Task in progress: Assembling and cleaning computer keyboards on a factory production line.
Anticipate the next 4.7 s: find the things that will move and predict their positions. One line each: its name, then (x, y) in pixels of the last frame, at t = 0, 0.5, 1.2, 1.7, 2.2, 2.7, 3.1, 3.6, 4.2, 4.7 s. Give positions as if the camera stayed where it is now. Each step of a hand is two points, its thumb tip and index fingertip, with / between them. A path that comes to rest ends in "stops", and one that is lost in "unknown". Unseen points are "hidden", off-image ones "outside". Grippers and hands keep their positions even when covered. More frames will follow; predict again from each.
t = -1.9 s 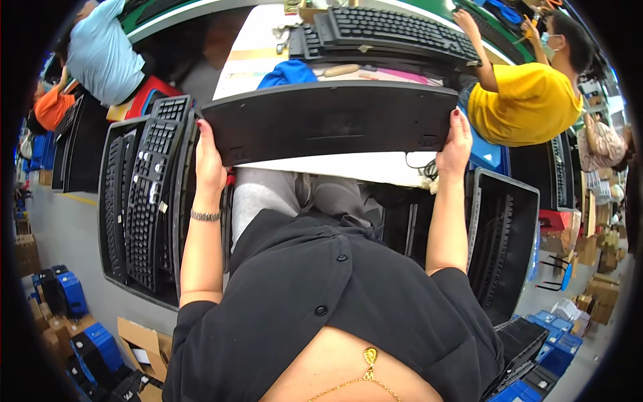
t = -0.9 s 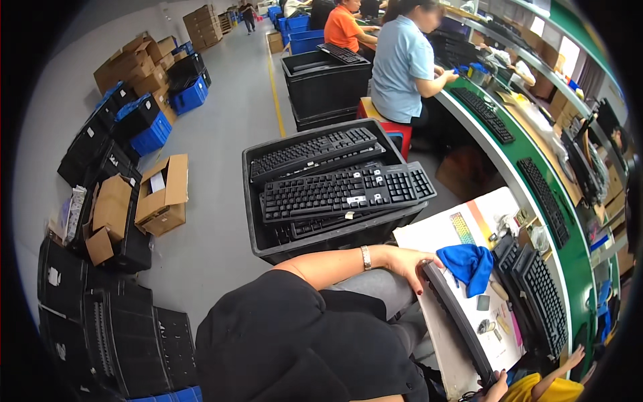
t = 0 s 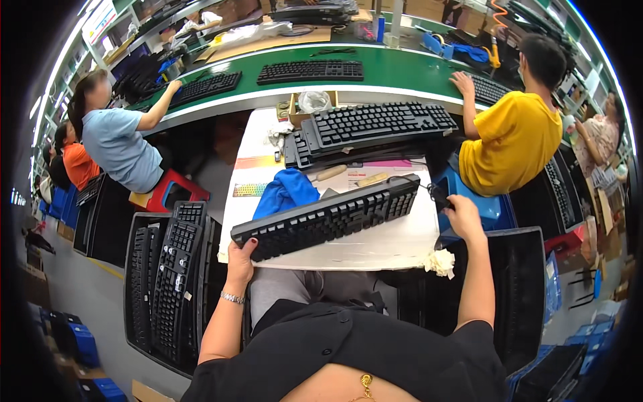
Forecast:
black keyboard with bundled cable: (330, 218) (335, 148) (414, 62) (423, 71) (424, 75) (446, 69) (446, 69) (446, 69) (446, 69) hidden
black keyboard with raised keys: (382, 123) (382, 123) (382, 123) (382, 123) (382, 123) (382, 123) (382, 123) (380, 122) (379, 115) (417, 160)
left hand: (254, 243)/(251, 231) (180, 188)/(195, 177) (367, 41)/(364, 51) (392, 56)/(380, 61) (402, 69)/(391, 61) (372, 74)/(364, 66) (303, 101)/(293, 96) (308, 133)/(297, 133) (323, 109)/(309, 104) (338, 167)/(326, 138)
right hand: (448, 216)/(446, 205) (458, 79)/(448, 68) (479, 194)/(479, 186) (476, 221)/(478, 214) (477, 221)/(478, 215) (477, 219)/(478, 215) (477, 217)/(477, 216) (471, 177)/(471, 181) (461, 116)/(452, 122) (521, 184)/(513, 176)

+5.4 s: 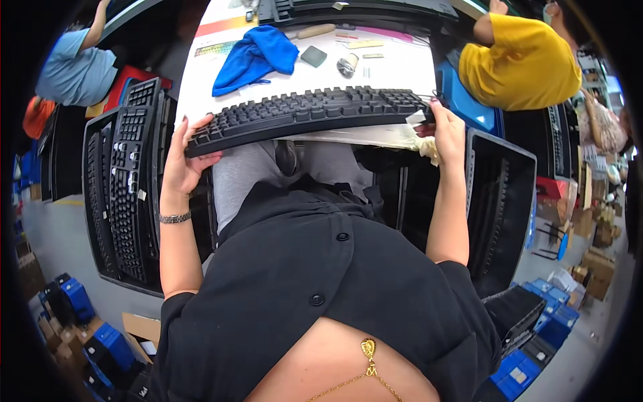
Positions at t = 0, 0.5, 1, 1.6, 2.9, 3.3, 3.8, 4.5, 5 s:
black keyboard with raised keys: (309, 113) (313, 107) (308, 107) (311, 108) (308, 94) (307, 91) (310, 81) (313, 72) (309, 112)
small white sticker: (415, 119) (415, 119) (412, 91) (446, 141) hidden hidden hidden hidden hidden
left hand: (195, 128)/(211, 115) (204, 136)/(204, 117) (201, 134)/(204, 117) (200, 135)/(203, 117) (214, 109)/(186, 85) (340, 96)/(362, 71) (336, 71)/(355, 50) (336, 58)/(353, 38) (335, 111)/(362, 99)
right hand: (439, 100)/(423, 110) (433, 93)/(431, 96) (419, 99)/(417, 93) (450, 148)/(452, 145) (414, 108)/(415, 85) (414, 98)/(413, 77) (409, 78)/(409, 59) (404, 64)/(405, 51) (422, 98)/(417, 84)

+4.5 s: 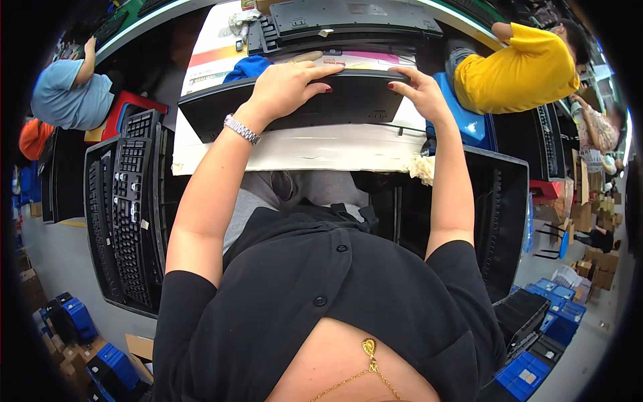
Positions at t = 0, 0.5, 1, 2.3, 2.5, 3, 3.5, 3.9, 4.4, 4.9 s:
black keyboard with raised keys: (303, 98) (298, 138) (288, 141) (296, 115) (295, 115) (293, 117) (297, 116) (301, 114) (319, 112) (321, 113)
gray-green square sanding pad: (302, 85) (302, 85) (300, 86) (407, 110) (420, 114) (405, 112) (384, 113) (417, 112) (380, 109) (425, 111)
left hand: (323, 88)/(338, 67) (324, 143)/(349, 129) (325, 150)/(351, 138) (328, 115)/(345, 96) (328, 116)/(346, 97) (329, 117)/(346, 99) (329, 117)/(345, 101) (329, 117)/(347, 100) (319, 117)/(341, 98) (319, 116)/(341, 98)
right hand: (390, 87)/(390, 74) (408, 121)/(404, 108) (319, 86)/(320, 77) (408, 118)/(418, 103) (400, 119)/(409, 103) (398, 121)/(408, 103) (402, 121)/(413, 105) (413, 121)/(424, 107) (378, 118)/(391, 102) (403, 116)/(419, 102)

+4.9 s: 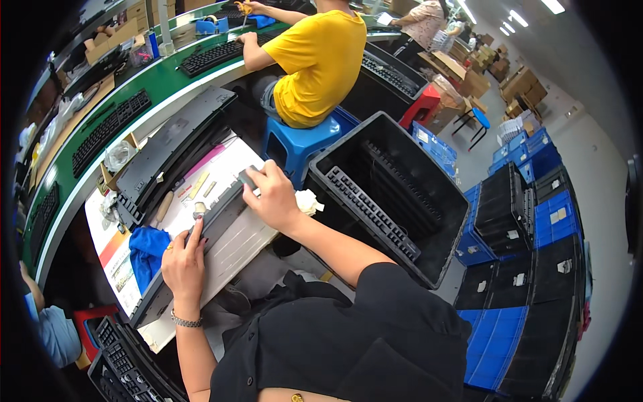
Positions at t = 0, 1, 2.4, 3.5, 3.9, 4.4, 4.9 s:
black keyboard with raised keys: (196, 241) (188, 248) (180, 262) (183, 255) (179, 257) (182, 252) (183, 253)
gray-green square sanding pad: (248, 179) (227, 199) (185, 198) stops
crumpled gray cleaning wad: (199, 210) (199, 210) (204, 191) (191, 234) (225, 184) (255, 158) (198, 231)
left hand: (197, 244)/(197, 221) (199, 243)/(199, 221) (201, 238)/(188, 224) (198, 237)/(175, 215) (197, 234)/(167, 209) stops
right hand: (241, 194)/(241, 175) (237, 206)/(230, 191) (205, 205)/(195, 194) (201, 234)/(187, 222) (224, 194)/(218, 180) (249, 169)/(251, 156) (208, 230)/(189, 218)

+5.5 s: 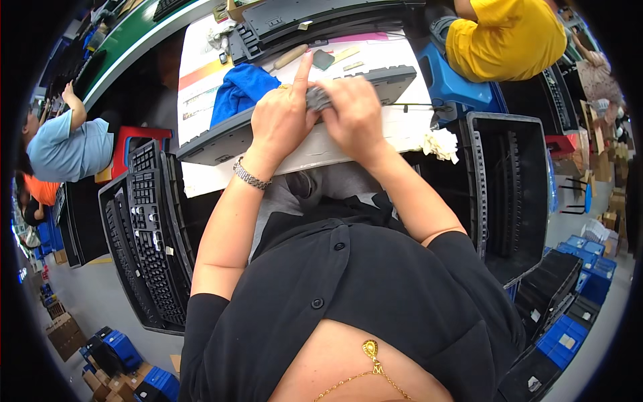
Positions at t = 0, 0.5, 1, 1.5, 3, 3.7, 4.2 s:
black keyboard with raised keys: (297, 109) (294, 114) (292, 115) (304, 127) (317, 154) stops
crumpled gray cleaning wad: (318, 98) (373, 87) (436, 70) (455, 97) (444, 133) (440, 146) (432, 134)
left hand: (321, 102)/(306, 54) (325, 103)/(306, 55) (322, 104)/(306, 57) (330, 130)/(322, 88) (337, 167)/(347, 141) (339, 169)/(353, 143) (331, 166)/(350, 132)
right hand: (331, 105)/(323, 80) (371, 93)/(371, 73) (415, 76)/(424, 62) (443, 97)/(451, 88) (435, 138)/(436, 129) (430, 152)/(433, 139) (424, 141)/(429, 128)

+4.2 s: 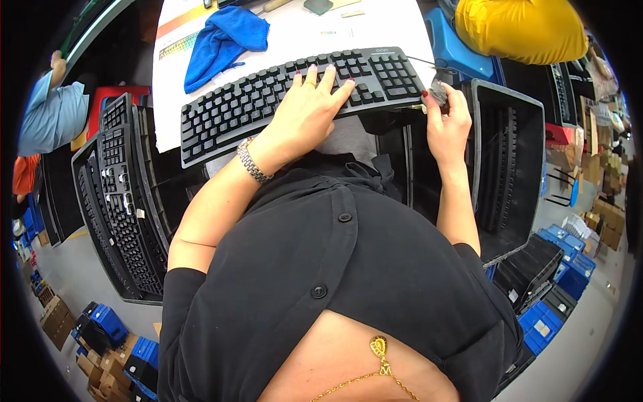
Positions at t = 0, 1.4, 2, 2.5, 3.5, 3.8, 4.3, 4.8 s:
black keyboard with raised keys: (303, 98) (287, 54) (287, 51) (286, 54) (287, 52) (287, 51) (289, 71) (299, 87)
crumpled gray cleaning wad: (438, 93) (353, 26) (434, 24) (441, 27) (448, 29) (357, 32) (420, 27) outside
left hand: (321, 115)/(347, 79) (317, 53)/(329, 36) (313, 55)/(325, 37) (315, 56)/(325, 37) (316, 57)/(327, 36) (314, 56)/(327, 37) (321, 78)/(334, 54) (326, 103)/(348, 66)
right hand: (428, 100)/(435, 87) (367, 29)/(374, 10) (416, 29)/(427, 14) (419, 32)/(428, 20) (432, 32)/(442, 20) (362, 40)/(368, 18) (414, 35)/(419, 36) (424, 31)/(414, 32)

